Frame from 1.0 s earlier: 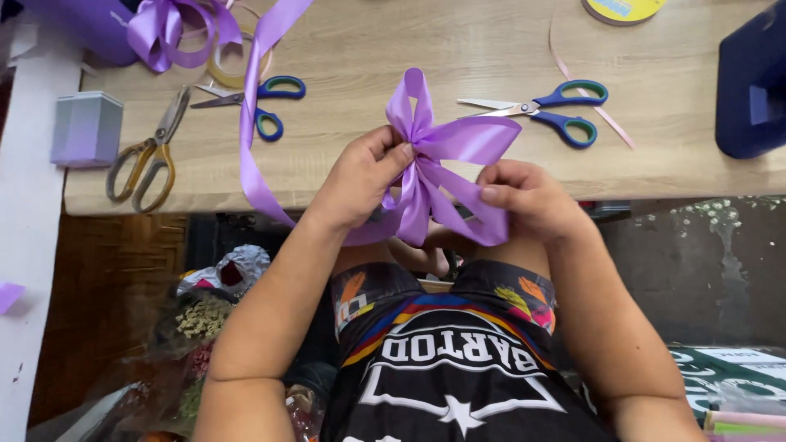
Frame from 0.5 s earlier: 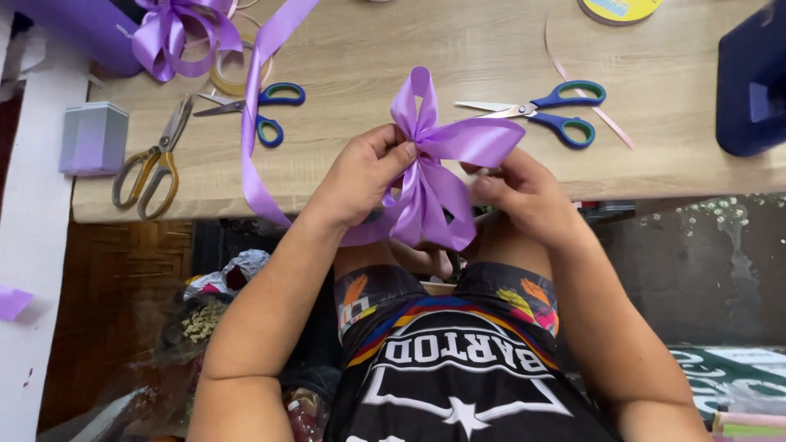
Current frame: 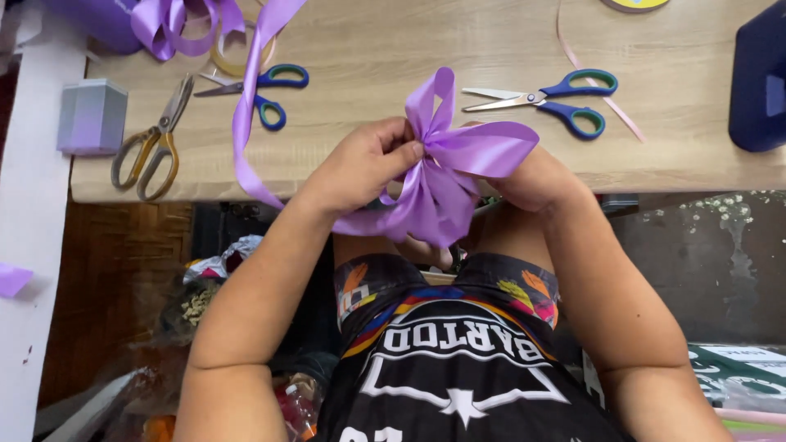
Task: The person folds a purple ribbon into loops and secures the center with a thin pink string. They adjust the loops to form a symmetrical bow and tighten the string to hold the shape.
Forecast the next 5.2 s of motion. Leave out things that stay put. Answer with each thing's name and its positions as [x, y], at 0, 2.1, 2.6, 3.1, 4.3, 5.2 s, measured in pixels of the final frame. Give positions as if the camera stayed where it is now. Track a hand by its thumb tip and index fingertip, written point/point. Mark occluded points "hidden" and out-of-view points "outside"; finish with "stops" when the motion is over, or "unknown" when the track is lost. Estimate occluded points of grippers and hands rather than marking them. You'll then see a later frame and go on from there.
purple ribbon bow: [440, 157] hidden hidden [357, 38] [409, 148] [451, 179]
large blue and green scissors: [547, 99] [477, 145] [461, 134] [515, 105] [498, 97] [498, 97]
long purple ribbon strip: [244, 108] hidden hidden [331, 127] stops
right hand: [447, 165]/[458, 144] [519, 174]/[529, 138] [510, 144]/[519, 134] [541, 132]/[552, 106] [589, 133]/[591, 108] [478, 178]/[436, 151]

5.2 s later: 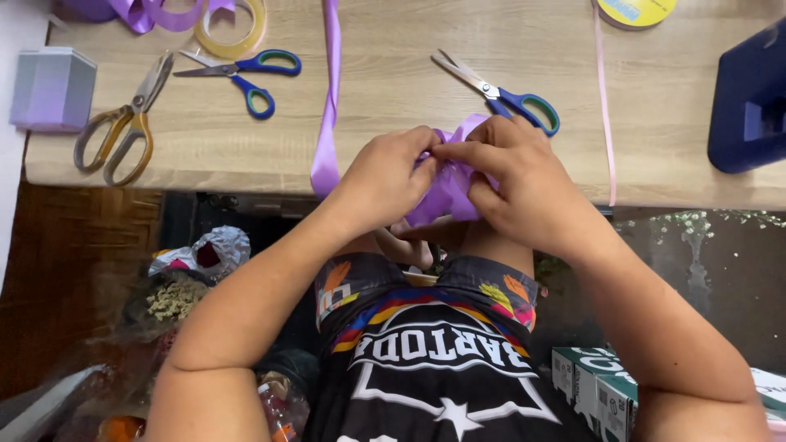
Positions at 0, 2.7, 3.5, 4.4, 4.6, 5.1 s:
purple ribbon bow: [450, 178] [456, 179] [438, 165] stops
thin pink string: [605, 108] [656, 162] [582, 193] [569, 191] [572, 191] [584, 189]
yellow ribbon spool: [635, 7] [633, 53] stops
left hand: [434, 161]/[435, 162] [436, 167]/[432, 171] [420, 164]/[422, 168] [417, 155]/[420, 162] [418, 155]/[422, 161] [424, 154]/[422, 153]
right hand: [478, 179]/[437, 149] [660, 320]/[637, 322] [450, 182]/[448, 180] [452, 169]/[456, 176] [446, 166]/[450, 173] [441, 195]/[457, 193]

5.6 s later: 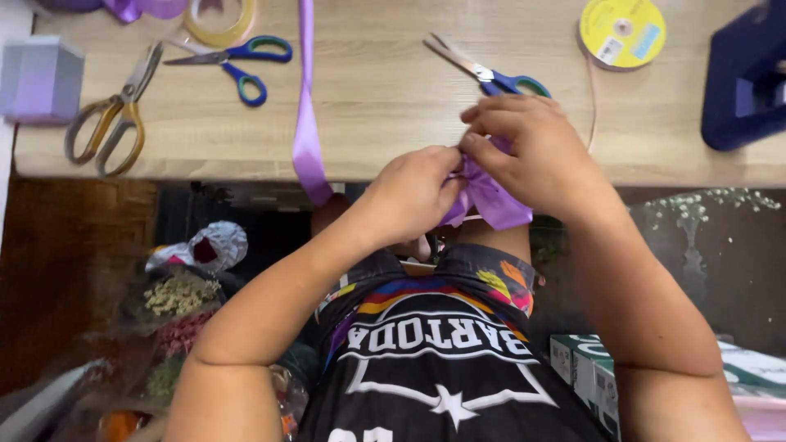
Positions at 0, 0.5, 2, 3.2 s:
purple ribbon bow: [479, 190] [476, 180] [480, 172] [414, 75]
thin pink string: [593, 129] [590, 121] [522, 222] [431, 147]
left hand: [457, 179]/[454, 178] [462, 167]/[460, 155] [460, 152]/[462, 140] [380, 58]/[381, 60]
right hand: [465, 140]/[467, 140] [473, 148]/[472, 141] [477, 136]/[476, 130] [539, 260]/[532, 262]

